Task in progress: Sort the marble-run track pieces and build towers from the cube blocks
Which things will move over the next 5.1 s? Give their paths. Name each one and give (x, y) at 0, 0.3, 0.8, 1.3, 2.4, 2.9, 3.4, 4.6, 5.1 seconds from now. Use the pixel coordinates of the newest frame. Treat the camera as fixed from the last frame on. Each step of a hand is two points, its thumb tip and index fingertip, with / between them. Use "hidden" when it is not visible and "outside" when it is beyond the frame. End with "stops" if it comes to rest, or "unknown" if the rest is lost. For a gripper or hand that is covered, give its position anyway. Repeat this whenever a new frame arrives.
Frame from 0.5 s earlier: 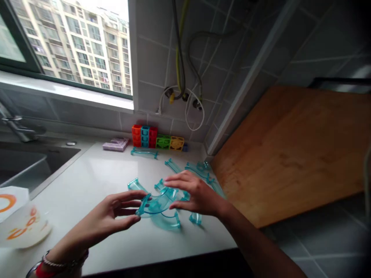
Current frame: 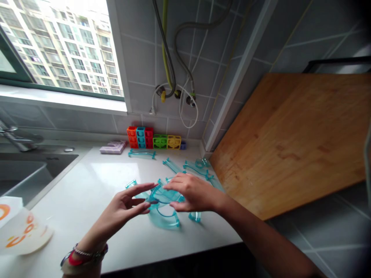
curved teal track piece: (164, 195) (167, 152) (170, 156) hidden (178, 156) stops
wavy teal track piece: (142, 154) (142, 154) (142, 154) (137, 155) (218, 196) (222, 193) (225, 193) (226, 193) (225, 189)
wavy teal track piece: (196, 170) (196, 170) (196, 170) (196, 170) (196, 170) (196, 170) (196, 165) (174, 160) (175, 183)
left hand: (148, 203)/(151, 183) (118, 177)/(116, 171) (111, 177)/(116, 174) (108, 177)/(118, 174) (185, 174)/(191, 174) (202, 170)/(201, 163) (194, 167)/(202, 161) (181, 168)/(187, 171) (193, 188)/(184, 177)
right hand: (170, 205)/(162, 191) (172, 160)/(168, 154) (168, 153)/(168, 150) (143, 157)/(142, 151) (222, 202)/(214, 196) (227, 199)/(215, 199) (228, 199)/(215, 200) (231, 198)/(219, 200) (231, 197)/(219, 197)

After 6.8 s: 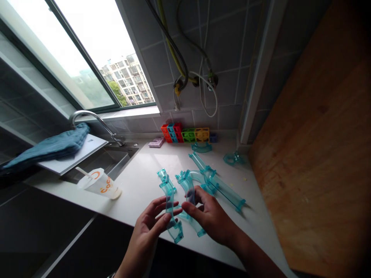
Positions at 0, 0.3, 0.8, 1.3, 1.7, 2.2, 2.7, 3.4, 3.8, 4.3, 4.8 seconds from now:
wavy teal track piece: (191, 198) (200, 201) (198, 197) (202, 204) (198, 209) (194, 206) (185, 215) (186, 219) (185, 218) (196, 199) (180, 186)
wavy teal track piece: (170, 210) (170, 212) (170, 212) (180, 218) (182, 214) (182, 208) (174, 212) (176, 215) (175, 216) (190, 197) (178, 183)
left hand: (170, 211)/(170, 199) (169, 213)/(169, 200) (169, 210)/(169, 199) (168, 216)/(177, 210) (176, 214)/(181, 204) (173, 206)/(171, 187) (173, 209)/(170, 189) (176, 219)/(173, 192) (175, 217)/(173, 192) (179, 232)/(174, 197) (156, 203)/(156, 188)
right hand: (185, 203)/(187, 201) (190, 193)/(200, 200) (194, 192)/(194, 193) (195, 189)/(201, 198) (190, 194)/(193, 205) (188, 194)/(193, 202) (178, 217)/(183, 208) (178, 218)/(176, 219) (177, 216)/(191, 223) (192, 192)/(199, 205) (211, 179)/(211, 178)

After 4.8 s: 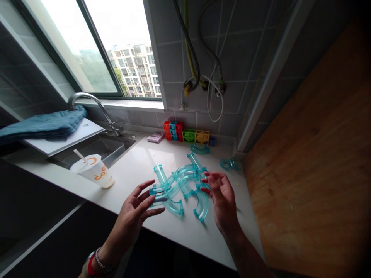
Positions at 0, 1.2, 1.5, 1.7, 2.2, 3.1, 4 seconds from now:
wavy teal track piece: (179, 181) (179, 186) (172, 186) (167, 192) (171, 161) (174, 148) (169, 150)
wavy teal track piece: (177, 178) (178, 184) (172, 185) (166, 191) (171, 159) (174, 148) (169, 149)
left hand: (155, 194)/(154, 181) (158, 201)/(159, 183) (146, 202)/(152, 182) (150, 206)/(157, 184) (170, 169)/(171, 158) (176, 147)/(176, 142) (191, 161)/(204, 157)
right hand: (210, 178)/(209, 178) (202, 182)/(200, 172) (196, 188)/(196, 173) (189, 195)/(190, 178) (191, 189)/(192, 176) (187, 195)/(182, 195) (188, 193)/(183, 191)

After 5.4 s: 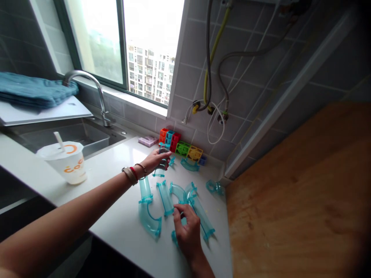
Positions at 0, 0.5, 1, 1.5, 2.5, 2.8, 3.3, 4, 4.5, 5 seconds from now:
straight teal track piece: (162, 161) (159, 163) (163, 170) (164, 180) (159, 179) (158, 177) (159, 176) stops
straight teal track piece: (202, 219) (197, 208) (201, 210) (204, 210) (217, 219) (212, 217) (208, 220) (206, 220) (204, 209) (177, 175)
left hand: (174, 153)/(171, 156) (161, 146)/(167, 157) (166, 154)/(171, 169) (175, 164)/(175, 176) (167, 159)/(172, 171) (162, 157)/(173, 169) (161, 157)/(170, 170) (161, 157)/(172, 169) (164, 156)/(175, 170) (159, 154)/(173, 167)
right hand: (178, 212)/(173, 209) (191, 205)/(196, 194) (192, 206)/(198, 195) (195, 203)/(199, 196) (218, 200)/(214, 200) (214, 200)/(210, 200) (213, 197)/(208, 197) (211, 197)/(205, 196) (205, 188)/(205, 186) (171, 155)/(176, 152)

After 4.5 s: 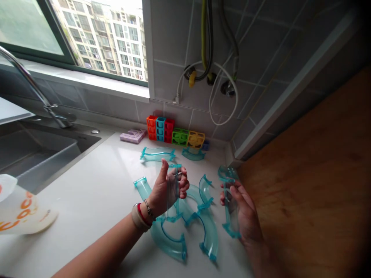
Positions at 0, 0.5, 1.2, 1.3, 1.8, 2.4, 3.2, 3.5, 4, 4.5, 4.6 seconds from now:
straight teal track piece: (173, 192) (170, 187) (180, 181) (184, 170) (190, 151) (187, 151) (180, 157) (182, 160) (178, 167) stops
straight teal track piece: (231, 208) (190, 180) (184, 180) (186, 167) (188, 145) (186, 145) (181, 153) (183, 157) (178, 163) stops
left hand: (165, 157)/(185, 172) (156, 156)/(180, 166) (165, 161)/(186, 165) (168, 161)/(189, 166) (176, 162)/(180, 161) (170, 158)/(170, 163) (166, 157)/(164, 144) (162, 168)/(162, 154) (157, 176)/(153, 157) (170, 176)/(173, 159) (169, 175)/(171, 160)
right hand: (231, 187)/(227, 182) (177, 156)/(179, 148) (180, 162)/(184, 155) (191, 149)/(194, 147) (213, 137)/(208, 134) (207, 141)/(205, 135) (193, 168)/(191, 154) (194, 170)/(193, 161) (190, 176)/(187, 164) (184, 176)/(181, 163) (182, 175)/(180, 162)

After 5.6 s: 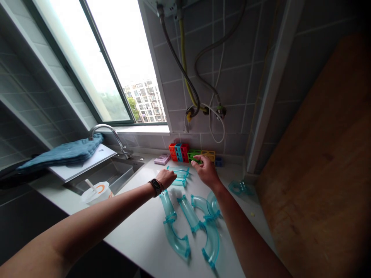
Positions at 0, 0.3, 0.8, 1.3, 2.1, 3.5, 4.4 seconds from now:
left hand: (175, 182)/(174, 177) (174, 182)/(172, 178) (166, 193)/(167, 194) (168, 199)/(169, 202) (161, 203)/(168, 201) (164, 200)/(166, 200) (162, 203)/(167, 199)
right hand: (193, 160)/(193, 158) (193, 160)/(192, 159) (183, 213)/(186, 201) (180, 209)/(183, 197) (177, 239)/(172, 222) (193, 200)/(195, 191) (196, 195)/(198, 192)

